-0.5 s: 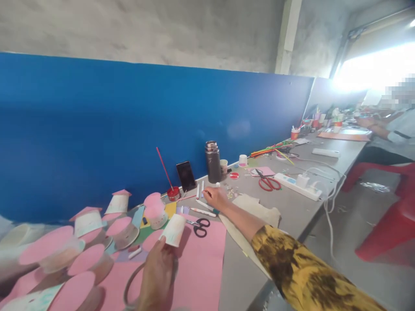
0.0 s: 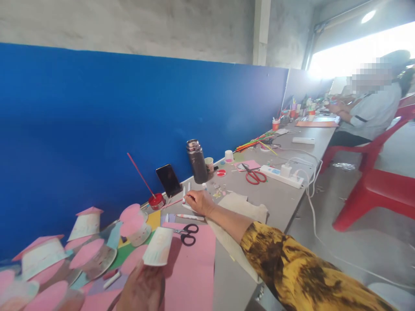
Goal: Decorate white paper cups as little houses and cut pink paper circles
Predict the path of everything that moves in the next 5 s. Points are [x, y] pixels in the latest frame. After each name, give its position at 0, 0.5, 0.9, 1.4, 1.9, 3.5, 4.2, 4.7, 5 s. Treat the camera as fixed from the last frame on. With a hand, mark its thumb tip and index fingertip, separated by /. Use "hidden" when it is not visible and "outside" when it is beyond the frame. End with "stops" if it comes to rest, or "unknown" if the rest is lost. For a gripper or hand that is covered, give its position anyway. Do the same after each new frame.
white paper cup: [158, 246] [151, 250] [151, 251] [150, 253] [147, 254] [132, 254] [134, 255] [134, 255] [139, 253]
long red paintbrush: [141, 176] [141, 176] [141, 176] [141, 176] [141, 176] [183, 195] [182, 199] [185, 198] [186, 200]
left hand: [147, 262]/[149, 259] [140, 264]/[141, 256] [140, 264]/[143, 257] [140, 262]/[143, 257] [139, 262]/[144, 261] [161, 267]/[147, 251] [150, 270]/[149, 247] [131, 276]/[126, 270] [136, 276]/[133, 267]
right hand: [184, 198]/[185, 201] [185, 202]/[188, 207] [186, 208]/[188, 213] [185, 206]/[185, 209] [142, 182]/[153, 185] [171, 201]/[173, 203] [168, 205]/[172, 206] [167, 212]/[170, 213] [167, 214]/[170, 215]

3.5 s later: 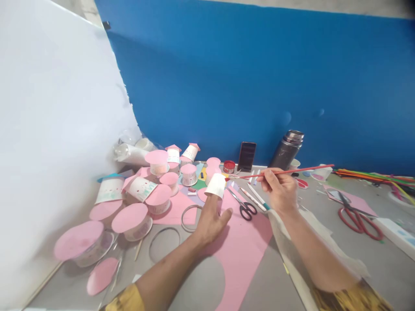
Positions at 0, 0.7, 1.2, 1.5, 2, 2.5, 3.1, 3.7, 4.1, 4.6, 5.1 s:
long red paintbrush: [280, 173] [280, 175] [281, 177] [282, 179] [280, 179] [281, 179] [279, 182] [280, 181] [280, 183] [282, 184] [281, 186]
left hand: [230, 210]/[224, 191] [224, 205]/[228, 190] [214, 198]/[213, 192] [216, 201]/[215, 194] [216, 201]/[216, 196] [219, 201]/[221, 193] [222, 202]/[224, 193] [225, 203]/[223, 195] [227, 207]/[227, 203] [228, 213]/[227, 204] [226, 214]/[225, 201]
right hand: [266, 170]/[262, 173] [266, 172]/[263, 176] [258, 176]/[256, 179] [256, 178]/[254, 180] [255, 180]/[252, 182] [256, 179]/[254, 181] [252, 182]/[250, 184] [252, 181]/[250, 184] [253, 181]/[251, 184] [253, 183]/[250, 185] [251, 185]/[248, 187]

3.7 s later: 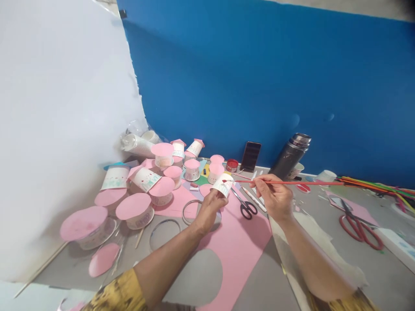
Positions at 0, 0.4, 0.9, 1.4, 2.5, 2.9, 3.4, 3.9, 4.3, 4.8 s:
long red paintbrush: [285, 182] [285, 183] [288, 185] [286, 187] [288, 187] [283, 188] [282, 190] [285, 189] [283, 188] [275, 186]
left hand: [228, 200]/[227, 192] [229, 204]/[229, 200] [230, 210]/[229, 201] [227, 211]/[227, 198] [232, 213]/[228, 193] [233, 213]/[228, 194] [234, 214]/[229, 193] [236, 217]/[229, 193] stops
right hand: [257, 180]/[254, 183] [258, 180]/[255, 183] [258, 182]/[255, 183] [256, 184]/[253, 185] [255, 184]/[252, 186] [252, 185]/[249, 188] stops

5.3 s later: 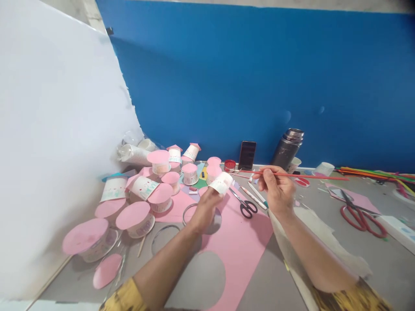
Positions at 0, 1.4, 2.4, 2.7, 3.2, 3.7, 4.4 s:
white paper cup: [221, 183] [234, 192] [215, 182] stops
long red paintbrush: [289, 175] [268, 189] [285, 185] [280, 189] [280, 190] [286, 190] [283, 191]
right hand: [267, 170]/[260, 170] [246, 176]/[243, 173] [250, 181]/[248, 182] [245, 185]/[243, 188] stops

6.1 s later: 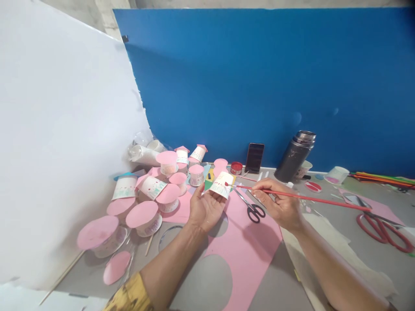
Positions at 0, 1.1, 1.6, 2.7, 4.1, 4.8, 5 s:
white paper cup: [222, 184] [219, 185] [234, 197] [218, 183] [218, 177] [230, 176] [236, 180]
long red paintbrush: [297, 196] [304, 191] [267, 202] [259, 195] [240, 143] stops
left hand: [205, 182]/[215, 180] [199, 180]/[214, 178] [216, 181]/[235, 184] [215, 189]/[214, 182] [209, 185]/[208, 184] [223, 190]/[222, 191] [227, 193]/[229, 192]
right hand: [256, 191]/[253, 192] [271, 179]/[263, 178] [244, 196]/[244, 180] [255, 186]/[245, 176] [235, 152]/[237, 149] [237, 180]/[236, 172] [242, 185]/[242, 171]

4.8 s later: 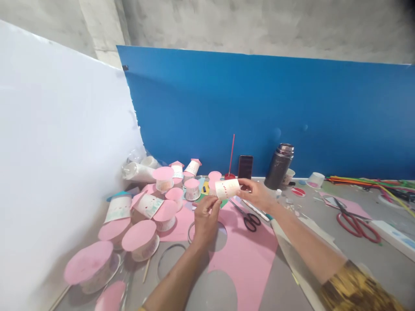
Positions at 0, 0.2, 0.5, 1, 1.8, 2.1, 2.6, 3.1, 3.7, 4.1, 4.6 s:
white paper cup: [227, 188] [232, 191] [234, 196] [232, 204] [235, 221] stops
small pink paper circle: hidden [204, 200] [204, 200] [204, 200] [218, 207] [214, 204] [220, 214] [212, 199] [209, 196] [209, 196] [213, 197]
small white glue bottle: [278, 194] [278, 194] [278, 194] [278, 194] [278, 194] [278, 194] [278, 194] [278, 194] [291, 192] [283, 186] [229, 193]
left hand: [221, 202]/[220, 203] [225, 205]/[227, 204] [226, 204]/[226, 207] [199, 184]/[201, 186] [218, 213]/[215, 198] [217, 201]/[215, 194] [220, 227]/[224, 204] [211, 194]/[212, 193] [208, 194]/[207, 192] [213, 203]/[209, 194] [214, 200]/[213, 189]
right hand: [234, 191]/[231, 183] [239, 195]/[237, 183] [242, 200]/[239, 187] [236, 207]/[234, 193] [239, 226]/[235, 208] [240, 223]/[237, 202] [243, 213]/[240, 203] [246, 206]/[244, 202] [282, 189]/[284, 188] [275, 186]/[274, 186] [228, 195]/[226, 191]

